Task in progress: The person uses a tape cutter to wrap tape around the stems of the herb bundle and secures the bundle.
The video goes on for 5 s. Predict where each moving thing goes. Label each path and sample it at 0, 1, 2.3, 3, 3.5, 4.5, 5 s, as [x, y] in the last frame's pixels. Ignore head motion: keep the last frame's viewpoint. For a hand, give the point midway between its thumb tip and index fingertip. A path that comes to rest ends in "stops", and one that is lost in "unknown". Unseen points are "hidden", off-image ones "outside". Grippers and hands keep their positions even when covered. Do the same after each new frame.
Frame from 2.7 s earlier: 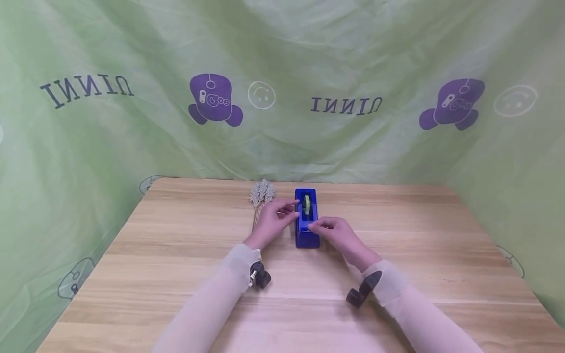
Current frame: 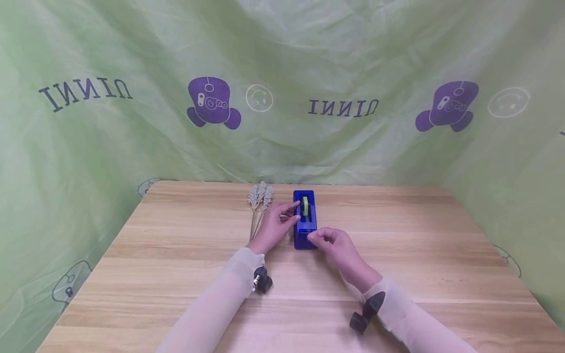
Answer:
clear adhesive tape strip: [308, 225] [310, 230] [311, 239] [311, 244] [311, 247] [310, 252] [310, 252]
left hand: [300, 210] [299, 210] [300, 210] [300, 210] [300, 210] [299, 209] [263, 222]
right hand: [310, 240] [312, 248] [313, 263] [313, 273] [312, 280] [313, 290] [312, 287]

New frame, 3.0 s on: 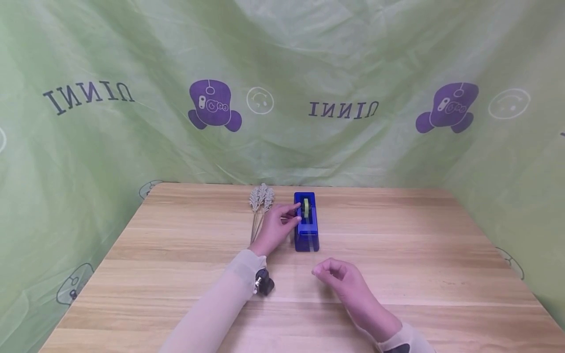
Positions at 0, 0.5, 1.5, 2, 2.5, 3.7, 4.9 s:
left hand: [301, 212] [301, 212] [300, 211] [263, 223] [251, 236] [237, 221] [231, 225]
right hand: [314, 275] [313, 282] [314, 291] [313, 288] stops

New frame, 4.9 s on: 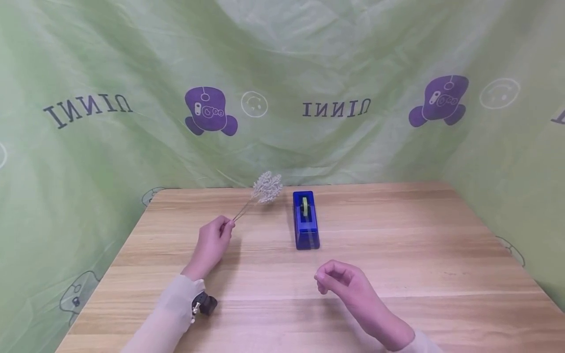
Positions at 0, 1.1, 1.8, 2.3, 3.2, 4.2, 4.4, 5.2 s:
dried herb bundle with pale flower heads: [249, 204] [263, 263] [305, 263] [332, 257] [337, 263] stops
clear adhesive tape strip: [312, 248] [314, 232] [313, 237] [310, 240] [310, 251] stops
left hand: [232, 227] [232, 279] [278, 274] [299, 267] [307, 271] [308, 272] [309, 272] [308, 266]
right hand: [316, 282] [318, 256] [316, 261] [313, 270] [311, 286] [311, 285] [312, 282] [310, 281]

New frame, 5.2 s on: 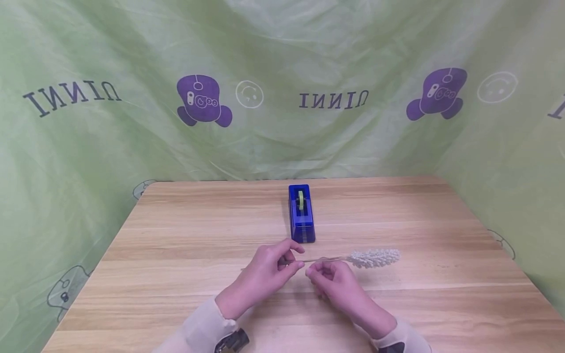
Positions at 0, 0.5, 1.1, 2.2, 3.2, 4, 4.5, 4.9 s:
right hand: [306, 276] [307, 274] [309, 271] [312, 274] [310, 262] [307, 261] [308, 258] [308, 257]

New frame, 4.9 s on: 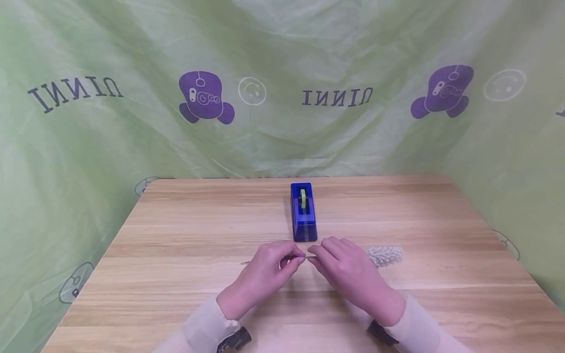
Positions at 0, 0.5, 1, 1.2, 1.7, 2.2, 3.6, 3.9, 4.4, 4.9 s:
right hand: [310, 256] [314, 265] [316, 269] [317, 269] [318, 272] [317, 273] [317, 269] stops

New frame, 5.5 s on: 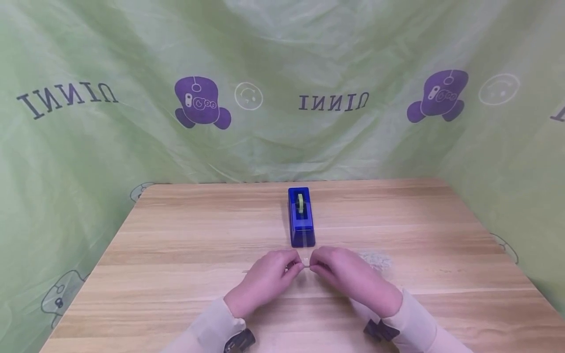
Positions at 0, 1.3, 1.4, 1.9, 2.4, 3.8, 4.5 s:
dried herb bundle with pale flower heads: [330, 266] [330, 265] [330, 265] [330, 261] [331, 260] [329, 256] [329, 253]
left hand: [303, 271] [302, 269] [302, 268] [303, 267] [302, 265] [301, 261] [302, 259]
right hand: [313, 271] [312, 269] [312, 268] [312, 266] [312, 266] [309, 260] [311, 260]

